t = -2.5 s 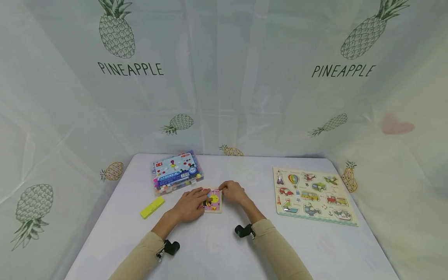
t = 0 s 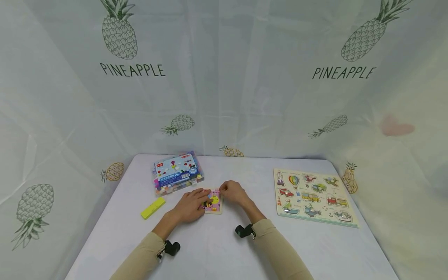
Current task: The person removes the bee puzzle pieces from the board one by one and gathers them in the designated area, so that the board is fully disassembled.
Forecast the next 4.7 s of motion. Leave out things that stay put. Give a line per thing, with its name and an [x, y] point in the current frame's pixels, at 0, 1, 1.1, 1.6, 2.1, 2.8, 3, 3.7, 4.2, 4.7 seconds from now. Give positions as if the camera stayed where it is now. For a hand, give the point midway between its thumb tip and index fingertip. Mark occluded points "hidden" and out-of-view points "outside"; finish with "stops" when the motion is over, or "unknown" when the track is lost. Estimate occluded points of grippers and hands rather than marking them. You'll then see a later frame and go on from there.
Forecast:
pink and yellow corner puzzle piece: [217, 192] [218, 192] [218, 192] [217, 192] [216, 191] [230, 189] [239, 189] [259, 191] stops
right hand: [220, 194] [218, 195] [218, 195] [218, 195] [219, 192] [233, 187] [242, 187] [263, 191] stops

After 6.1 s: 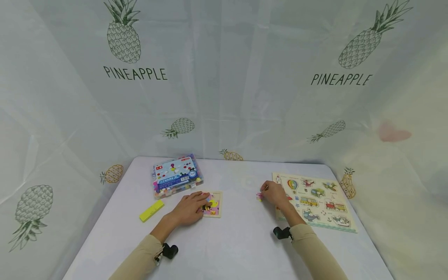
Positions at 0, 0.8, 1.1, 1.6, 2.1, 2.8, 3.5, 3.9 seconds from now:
right hand: [264, 194] [245, 193] [229, 198] [217, 199] [214, 199] [214, 199] [213, 198] [219, 193]

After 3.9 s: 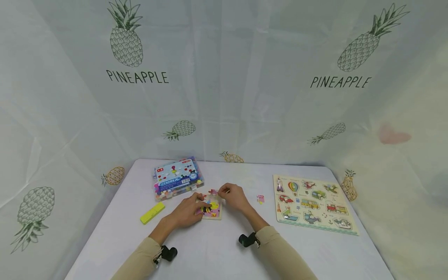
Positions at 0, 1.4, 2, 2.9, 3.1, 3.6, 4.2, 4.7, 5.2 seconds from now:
pink and blue edge puzzle piece: [213, 192] [251, 197] stops
right hand: [219, 196] [257, 200] [257, 201] [256, 199] [255, 200] [253, 200] [244, 200] [226, 200] [212, 199]

